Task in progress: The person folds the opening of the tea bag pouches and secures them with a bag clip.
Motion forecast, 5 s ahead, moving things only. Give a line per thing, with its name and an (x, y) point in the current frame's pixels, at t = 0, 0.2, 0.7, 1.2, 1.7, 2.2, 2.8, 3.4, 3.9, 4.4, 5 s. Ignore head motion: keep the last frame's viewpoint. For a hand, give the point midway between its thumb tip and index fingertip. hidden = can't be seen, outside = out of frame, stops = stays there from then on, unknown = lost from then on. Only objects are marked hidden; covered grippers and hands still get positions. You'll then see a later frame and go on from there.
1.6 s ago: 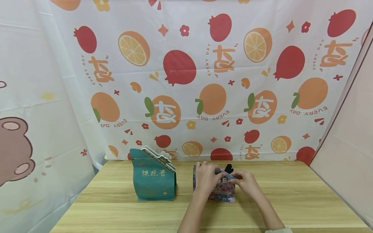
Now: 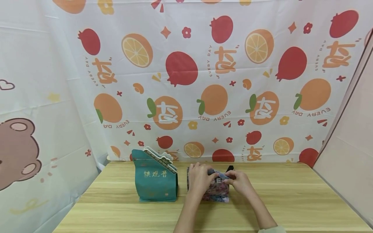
black bag clip: (230, 170) (230, 170) (230, 170) (231, 171) (232, 174) (233, 173) (235, 177) (236, 176) (236, 172) (234, 168) (232, 163)
right hand: (214, 180) (214, 180) (214, 179) (220, 165) (227, 173) (227, 176) (230, 173) (231, 175) (230, 174) (229, 169) (228, 162)

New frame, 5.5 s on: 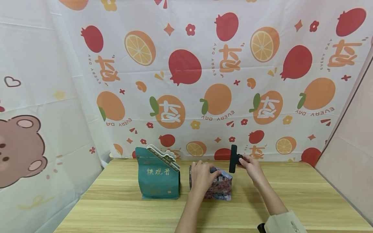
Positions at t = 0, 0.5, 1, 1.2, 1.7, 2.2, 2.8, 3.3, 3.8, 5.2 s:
black bag clip: (234, 159) (234, 160) (231, 160) (230, 161) (229, 163) (227, 167) (227, 172) (224, 172) (224, 173) (231, 173)
right hand: (232, 158) (231, 159) (229, 158) (228, 159) (226, 162) (224, 164) (222, 170) (220, 170) (219, 170) (224, 170)

